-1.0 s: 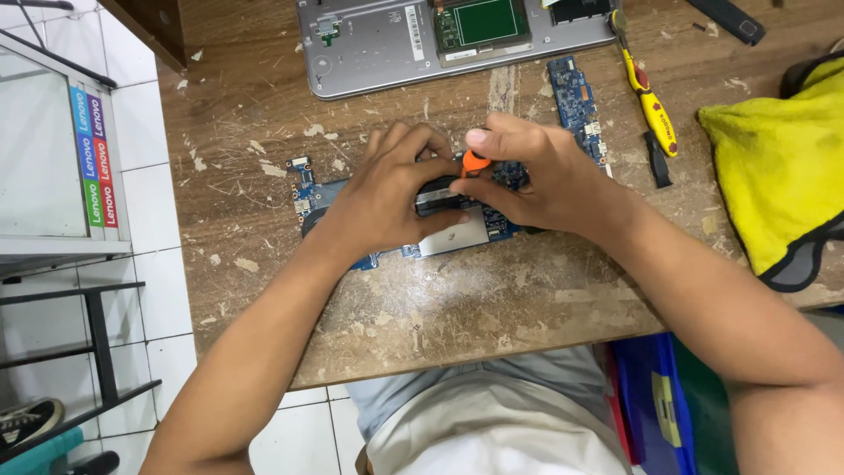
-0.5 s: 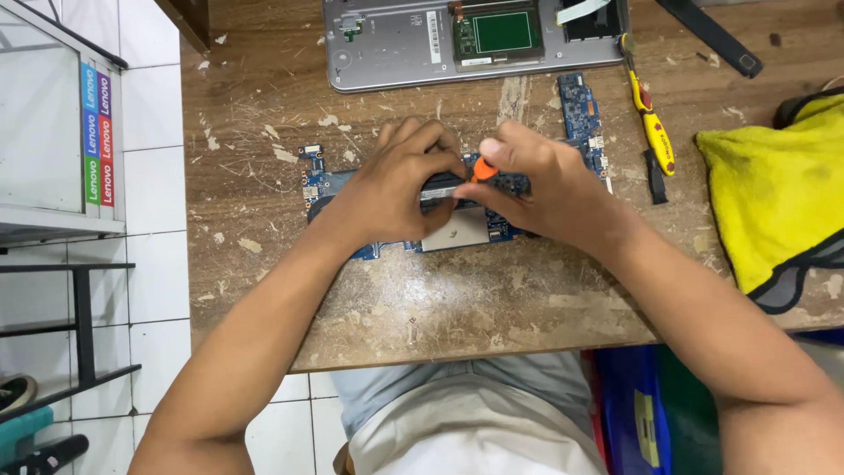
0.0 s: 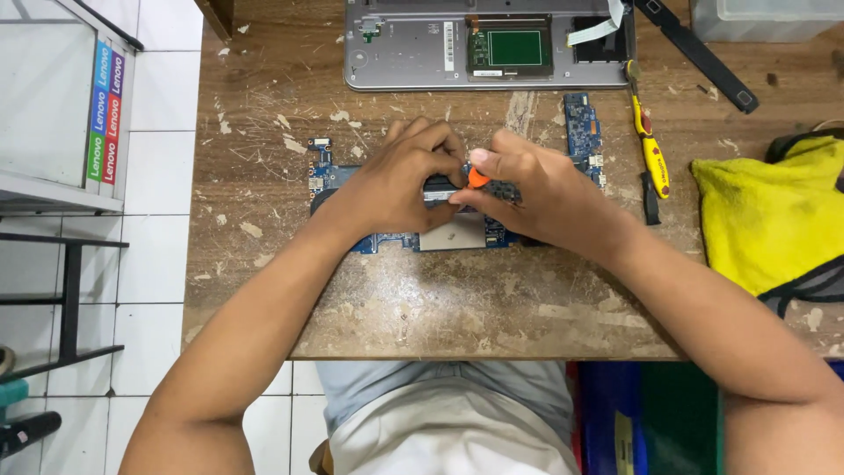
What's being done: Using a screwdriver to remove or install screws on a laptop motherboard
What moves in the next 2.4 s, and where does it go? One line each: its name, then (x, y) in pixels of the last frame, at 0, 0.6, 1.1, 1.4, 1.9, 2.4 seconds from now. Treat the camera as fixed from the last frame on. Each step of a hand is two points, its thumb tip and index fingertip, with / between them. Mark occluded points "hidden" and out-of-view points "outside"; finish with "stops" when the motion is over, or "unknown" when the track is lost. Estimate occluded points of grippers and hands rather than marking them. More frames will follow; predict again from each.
right hand: (467, 200)/(479, 164) (469, 201)/(476, 162) (474, 193)/(489, 153) (463, 190)/(477, 138) (473, 201)/(466, 169) (475, 204)/(470, 161)

